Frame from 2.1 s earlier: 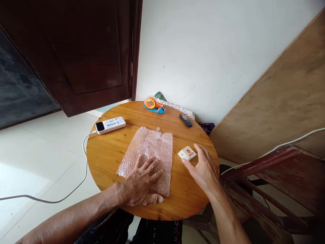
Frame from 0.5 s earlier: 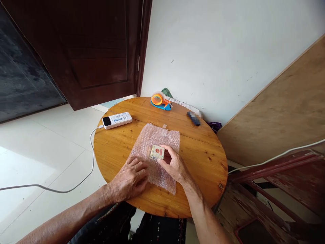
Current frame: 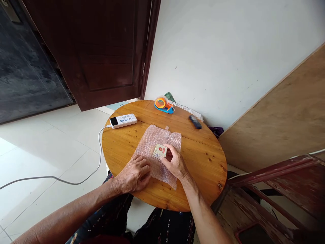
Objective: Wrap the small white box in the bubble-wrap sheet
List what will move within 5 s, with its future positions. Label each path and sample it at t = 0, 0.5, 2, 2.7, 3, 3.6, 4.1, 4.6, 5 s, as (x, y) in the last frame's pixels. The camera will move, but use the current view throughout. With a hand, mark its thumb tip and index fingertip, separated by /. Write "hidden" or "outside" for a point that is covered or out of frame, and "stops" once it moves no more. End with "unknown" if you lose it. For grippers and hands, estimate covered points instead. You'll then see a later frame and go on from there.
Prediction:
pink bubble-wrap sheet: (158, 155) (158, 155) (158, 155) (160, 152) (160, 149) (162, 143) (162, 147) (163, 149) (158, 144)
left hand: (150, 173)/(151, 175) (121, 152)/(118, 143) (145, 169)/(147, 170) (152, 167)/(156, 167) (153, 164)/(157, 166) (162, 149)/(161, 151) (162, 154)/(160, 154) (161, 153)/(160, 154) (159, 151)/(159, 146)
right hand: (162, 156)/(162, 146) (161, 156)/(161, 145) (164, 159)/(164, 147) (163, 157)/(162, 147) (165, 158)/(161, 148) (169, 154)/(167, 143) (169, 151)/(171, 156) (174, 150)/(172, 149) (163, 160)/(161, 157)

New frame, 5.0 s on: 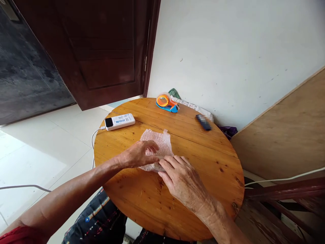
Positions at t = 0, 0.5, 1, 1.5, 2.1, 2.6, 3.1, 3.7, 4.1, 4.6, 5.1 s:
pink bubble-wrap sheet: (156, 150) (151, 149) (151, 148) (158, 147) (164, 147) (169, 157) (167, 156) (166, 148) (166, 150) stops
left hand: (157, 159)/(158, 153) (135, 156)/(136, 149) (139, 159)/(135, 157) (147, 157)/(144, 156) (156, 163)/(162, 164) (158, 168)/(163, 166) (161, 167)/(162, 167) (163, 170)/(168, 154) (162, 166)/(164, 152) (160, 168)/(169, 159) (160, 167)/(172, 162)
right hand: (161, 170)/(158, 167) (158, 168)/(155, 164) (158, 166)/(156, 163) (159, 166)/(151, 150) (163, 170)/(158, 145) (181, 167)/(188, 154) (173, 161)/(178, 147) (169, 164)/(167, 149) (169, 168)/(163, 145) (178, 159)/(173, 145) (168, 147)/(170, 144)

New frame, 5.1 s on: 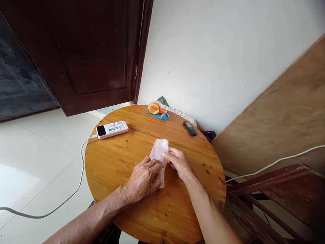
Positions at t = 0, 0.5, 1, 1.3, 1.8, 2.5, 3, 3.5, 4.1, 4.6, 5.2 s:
pink bubble-wrap sheet: (159, 158) (160, 157) (158, 163) (158, 176) (155, 178) (155, 165) stops
left hand: (154, 173)/(165, 168) (155, 174)/(161, 165) (155, 171)/(152, 150) (157, 174)/(155, 169) (150, 178)/(155, 172) (157, 170)/(154, 148) (159, 168)/(153, 145) (157, 159)/(152, 144) (153, 166)/(154, 159) (153, 166)/(155, 157) (152, 168)/(155, 161)
right hand: (162, 153)/(162, 150) (162, 155)/(161, 154) (163, 163)/(162, 163) (164, 177)/(159, 177) (164, 182)/(157, 177) (158, 156)/(157, 161) (161, 154)/(162, 155) (159, 157)/(157, 160) (160, 156)/(156, 158) (161, 165)/(155, 160) (163, 166)/(156, 164)

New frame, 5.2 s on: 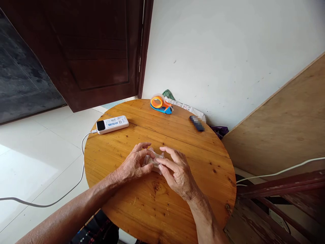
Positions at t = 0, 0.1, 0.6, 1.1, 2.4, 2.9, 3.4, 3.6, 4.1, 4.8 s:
left hand: (152, 164)/(155, 158) (151, 164)/(155, 158) (149, 166)/(155, 158) (151, 165)/(155, 156) (133, 149)/(139, 147) (133, 147)/(138, 146) (133, 147)/(139, 143) (136, 147)/(141, 144) (142, 147)/(146, 143) (152, 156)/(148, 139)
right hand: (163, 164)/(155, 161) (162, 164)/(155, 162) (167, 160)/(162, 162) (158, 167)/(152, 168) (173, 150)/(168, 148) (174, 153)/(169, 150) (174, 150)/(169, 148) (175, 150)/(169, 148) (172, 149)/(168, 148) (173, 142)/(166, 150)

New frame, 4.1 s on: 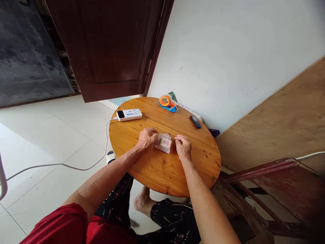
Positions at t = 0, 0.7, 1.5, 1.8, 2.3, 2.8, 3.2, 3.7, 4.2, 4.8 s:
left hand: (154, 135)/(157, 134) (162, 143)/(159, 130) (164, 144)/(161, 129) (165, 145)/(160, 129) (165, 144)/(162, 128) (164, 143)/(165, 129) (165, 142)/(165, 131) (163, 141)/(166, 137) (163, 144)/(166, 145) (164, 146)/(166, 146)
right hand: (177, 140)/(174, 139) (179, 134)/(172, 141) (167, 134)/(167, 135) (170, 134)/(169, 135) (169, 137)/(167, 138) (170, 138)/(167, 138) (170, 140)/(166, 140) (169, 146)/(165, 143) (178, 141)/(174, 139) (172, 143)/(167, 142)

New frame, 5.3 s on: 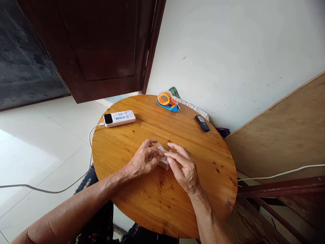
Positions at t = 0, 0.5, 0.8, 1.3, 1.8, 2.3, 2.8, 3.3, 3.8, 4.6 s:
small white box with red logo: hidden hidden (162, 155) (162, 156) (163, 157) (164, 158) (164, 167) (163, 169) (163, 167) (163, 164)
pink bubble-wrap sheet: (162, 157) (162, 154) (161, 156) (161, 156) (161, 157) (163, 157) (164, 159) (164, 159) (161, 168) (165, 155)
left hand: (157, 158)/(163, 156) (157, 159)/(162, 156) (151, 151)/(155, 147) (151, 152)/(155, 147) (155, 153)/(157, 151) (155, 159)/(157, 139) (162, 163)/(163, 140) (161, 159)/(164, 148) (160, 152)/(163, 140) (156, 148)/(158, 133)
right hand: (171, 157)/(164, 155) (169, 159)/(164, 159) (177, 155)/(175, 153) (168, 160)/(167, 156) (167, 159)/(166, 157) (174, 147)/(171, 149) (176, 131)/(175, 135) (171, 140)/(173, 131) (163, 145)/(167, 148) (172, 140)/(171, 141)

